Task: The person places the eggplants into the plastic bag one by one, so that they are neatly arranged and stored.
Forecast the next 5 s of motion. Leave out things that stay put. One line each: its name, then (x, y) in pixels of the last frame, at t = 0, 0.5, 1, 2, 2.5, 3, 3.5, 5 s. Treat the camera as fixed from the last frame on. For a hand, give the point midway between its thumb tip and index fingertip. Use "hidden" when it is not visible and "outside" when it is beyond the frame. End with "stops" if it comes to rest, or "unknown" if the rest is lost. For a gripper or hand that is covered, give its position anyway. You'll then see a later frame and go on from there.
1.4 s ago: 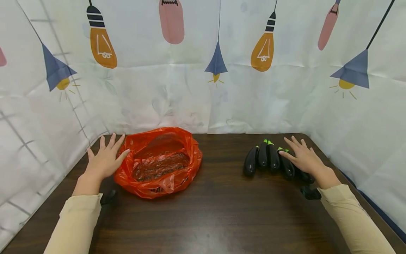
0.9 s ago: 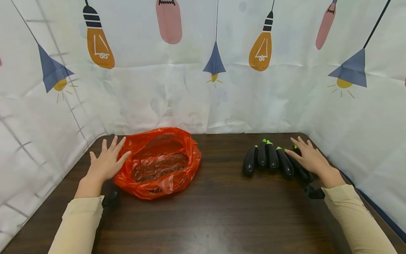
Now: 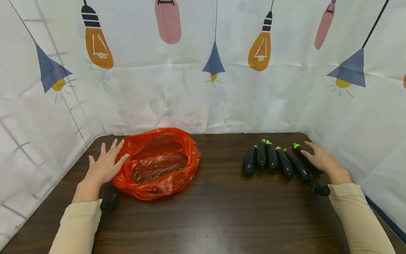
dark purple eggplant with green stem: (306, 155) (306, 155) (305, 154) (302, 148) (296, 146) (285, 142) (273, 140) (236, 138)
right hand: (300, 146) (301, 150) (302, 154) (297, 146) (290, 144) (279, 142) (266, 140) (228, 135)

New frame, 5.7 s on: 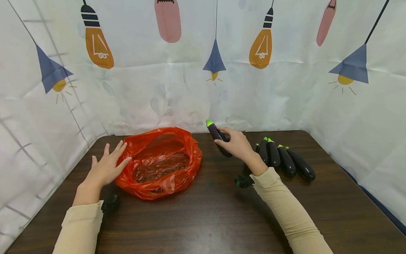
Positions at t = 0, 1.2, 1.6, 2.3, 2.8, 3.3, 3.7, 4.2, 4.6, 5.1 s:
dark purple eggplant with green stem: (219, 138) (192, 145) (183, 149) (168, 152) (160, 155) (155, 159) (152, 165) (147, 168) stops
right hand: (210, 134) (182, 139) (172, 142) (157, 143) (150, 147) (144, 152) (141, 157) (135, 160) (132, 162) (131, 166)

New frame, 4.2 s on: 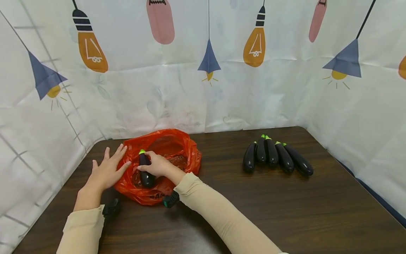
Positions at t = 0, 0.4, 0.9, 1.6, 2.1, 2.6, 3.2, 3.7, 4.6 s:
right hand: (133, 162) (130, 164) (129, 169) (127, 170) (131, 170) (135, 166) (143, 161) (149, 158) (179, 151)

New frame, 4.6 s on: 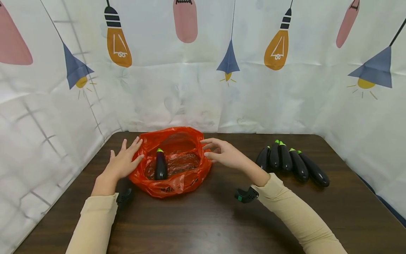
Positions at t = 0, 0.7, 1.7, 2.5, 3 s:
right hand: (195, 149) (231, 142) (265, 141) (290, 142) (300, 145)

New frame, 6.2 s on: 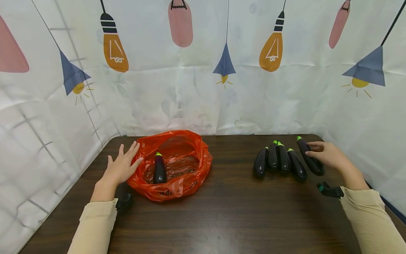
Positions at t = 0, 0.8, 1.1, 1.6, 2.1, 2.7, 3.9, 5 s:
long dark purple eggplant with green stem: (310, 156) (288, 148) (278, 148) (265, 147) (253, 147) (237, 147) (203, 147) (180, 151)
right hand: (304, 148) (283, 140) (272, 139) (259, 138) (246, 140) (230, 140) (197, 140) (175, 144)

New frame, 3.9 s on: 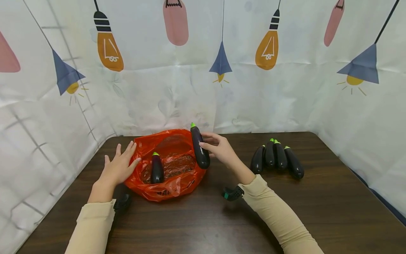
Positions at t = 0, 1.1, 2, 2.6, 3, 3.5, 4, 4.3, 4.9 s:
long dark purple eggplant with green stem: (200, 147) (177, 150) (169, 156) (169, 158) (169, 161) (170, 166) stops
right hand: (194, 139) (172, 144) (162, 150) (162, 151) (161, 154) (161, 160) stops

